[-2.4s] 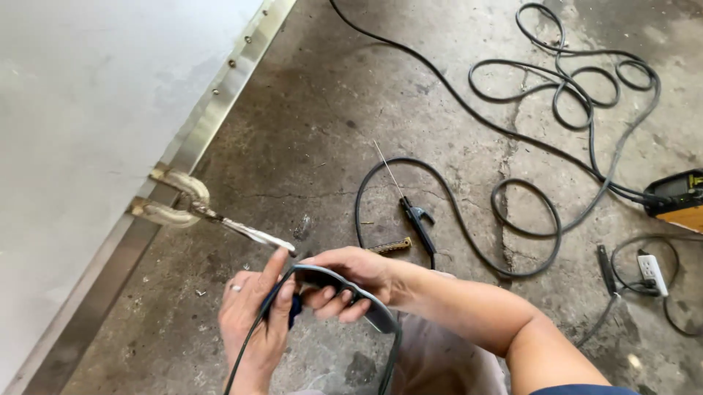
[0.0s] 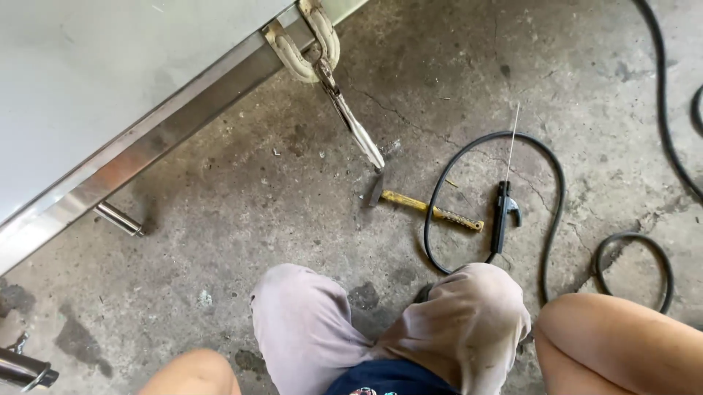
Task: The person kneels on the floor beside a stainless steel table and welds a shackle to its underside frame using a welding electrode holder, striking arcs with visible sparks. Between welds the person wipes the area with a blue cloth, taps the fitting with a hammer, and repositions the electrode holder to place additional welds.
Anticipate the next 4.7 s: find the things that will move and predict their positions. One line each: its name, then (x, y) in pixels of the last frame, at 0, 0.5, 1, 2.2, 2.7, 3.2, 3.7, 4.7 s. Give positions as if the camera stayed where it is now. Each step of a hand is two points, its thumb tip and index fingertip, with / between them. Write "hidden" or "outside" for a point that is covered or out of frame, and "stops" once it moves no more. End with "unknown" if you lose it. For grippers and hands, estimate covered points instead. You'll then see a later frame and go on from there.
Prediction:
blue cloth: hidden hidden (341, 299) hidden (394, 110) stops
black electrode holder with welding rod: (501, 216) (501, 216) (501, 216) (506, 218) (566, 194) (571, 175) (568, 167) (557, 165)

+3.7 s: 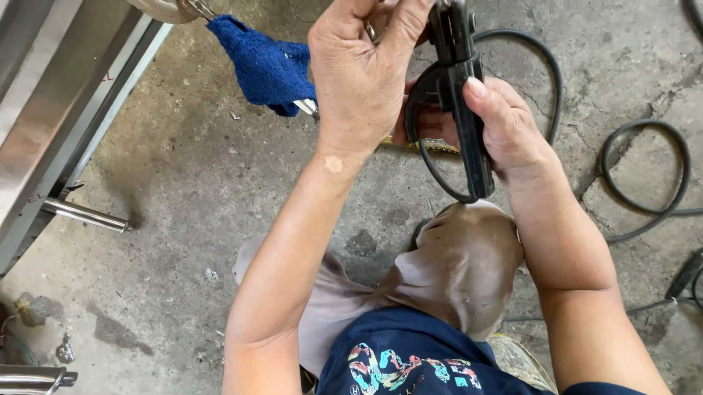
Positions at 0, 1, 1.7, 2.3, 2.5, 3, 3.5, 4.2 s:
black electrode holder with welding rod: (461, 97) (455, 93) (451, 93) (543, 101) (547, 102) (420, 102) (408, 124) (404, 124)
left hand: outside/(424, 11) (424, 8)/outside (422, 9)/outside (463, 157)/(461, 162) (463, 170)/(452, 189) (389, 134)/(390, 98) (384, 143)/(380, 116) (379, 143)/(373, 116)
right hand: (477, 85)/(417, 90) (471, 79)/(416, 75) (466, 77)/(415, 76) (529, 121)/(522, 97) (491, 129)/(472, 112) (391, 130)/(394, 121) (379, 143)/(383, 141) (374, 148)/(378, 146)

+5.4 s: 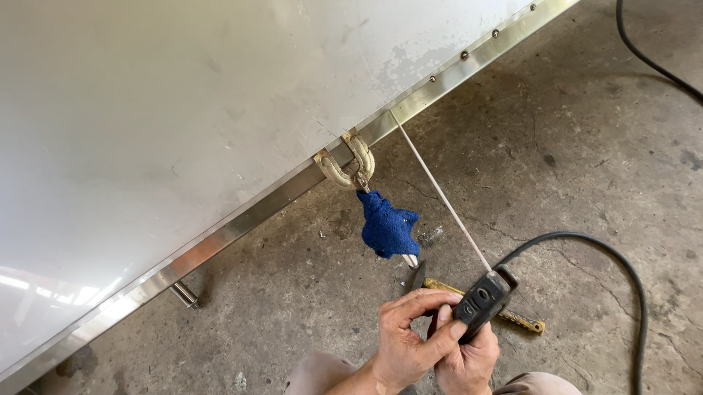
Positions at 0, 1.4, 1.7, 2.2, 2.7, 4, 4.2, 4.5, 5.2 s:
left hand: (459, 326)/(456, 298) (455, 318)/(451, 293) (458, 321)/(454, 296) (455, 320)/(452, 294) (455, 316)/(451, 291) (449, 309)/(449, 293) (450, 310)/(450, 294) (452, 314)/(450, 295) (457, 314)/(454, 296)
right hand: (443, 317)/(447, 315) (442, 310)/(445, 307) (444, 314)/(448, 310) (443, 312)/(446, 310) (443, 309)/(446, 305) (447, 308)/(451, 302) (447, 310)/(451, 303) (458, 306)/(457, 302) (455, 311)/(457, 304)

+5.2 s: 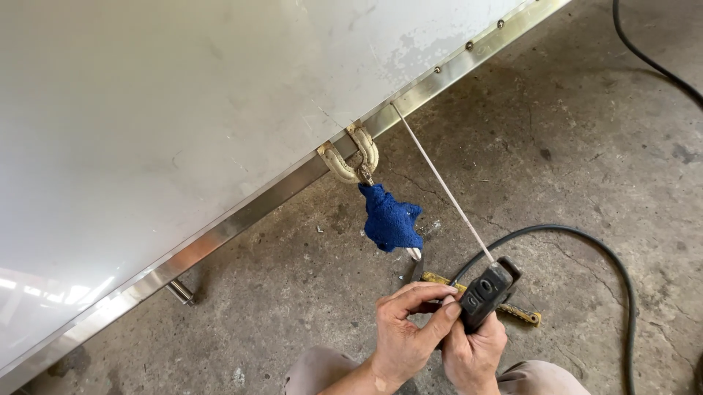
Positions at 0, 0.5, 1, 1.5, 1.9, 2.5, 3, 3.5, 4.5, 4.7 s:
black electrode holder with welding rod: (483, 295) (484, 294) (485, 303) (511, 305) (486, 299) (497, 289) (492, 326) (487, 307) (475, 296) (475, 299)
left hand: (455, 308)/(452, 290) (456, 307)/(452, 292) (436, 295)/(443, 285) (456, 311)/(462, 291) (463, 316)/(462, 297) (457, 311)/(456, 290) (445, 304)/(455, 289) (466, 322)/(465, 299) (454, 313)/(454, 289) (454, 317)/(455, 293)
right hand: (453, 305)/(454, 299) (453, 306)/(454, 300) (458, 304)/(460, 303) (476, 310)/(475, 311) (453, 309)/(458, 299) (465, 305)/(462, 305) (467, 313)/(472, 312) (453, 311)/(459, 305) (441, 306)/(449, 303) (442, 308)/(449, 303)

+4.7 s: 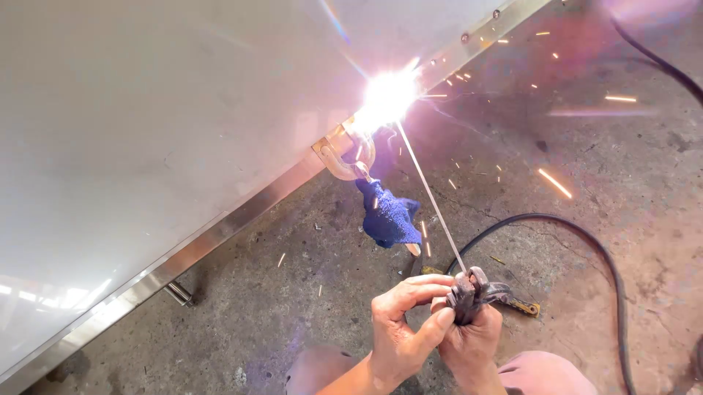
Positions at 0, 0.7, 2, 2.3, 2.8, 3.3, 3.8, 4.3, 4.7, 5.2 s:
black electrode holder with welding rod: (468, 296) (467, 291) (470, 291) (475, 305) (454, 307) (451, 305) (452, 305) (464, 317) (463, 308) (451, 296)
left hand: (447, 315)/(447, 290) (447, 311)/(447, 289) (448, 308)/(446, 288) (452, 322)/(449, 298) (433, 331)/(428, 309) (428, 327)/(424, 306) (428, 328)/(424, 306) (440, 339)/(433, 316) (441, 331)/(434, 311) (428, 317)/(424, 301)
right hand: (436, 305)/(443, 300) (435, 304)/(440, 303) (437, 302)/(451, 278) (441, 315)/(445, 312) (428, 323)/(433, 326) (424, 319)/(432, 320) (422, 319)/(430, 315) (436, 327)/(439, 323) (434, 326)/(439, 324) (423, 312)/(430, 308)

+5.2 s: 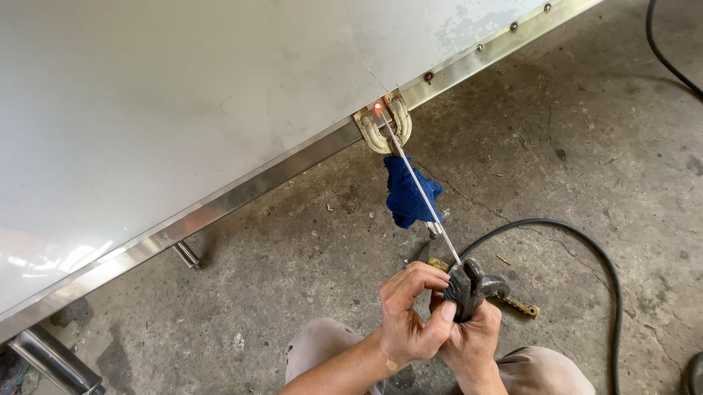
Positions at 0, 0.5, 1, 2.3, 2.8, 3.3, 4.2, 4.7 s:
blue cloth: (412, 194) (412, 194) (412, 194) (412, 194) (412, 194) (412, 194) (430, 191) (336, 121)
black electrode holder with welding rod: (467, 290) (465, 284) (473, 299) (449, 293) (447, 289) (445, 285) (646, 284) (617, 325)
left hand: (447, 306)/(444, 290) (445, 301)/(440, 286) (446, 312)/(443, 296) (428, 312)/(424, 292) (424, 309)/(424, 291) (424, 304)/(423, 288) (420, 185)/(413, 172) (340, 154)/(355, 122)
right hand: (434, 304)/(441, 301) (432, 299)/(438, 296) (441, 308)/(445, 299) (424, 303)/(427, 307) (423, 298)/(428, 281) (418, 297)/(422, 292) (629, 266)/(627, 273) (596, 313)/(599, 313)

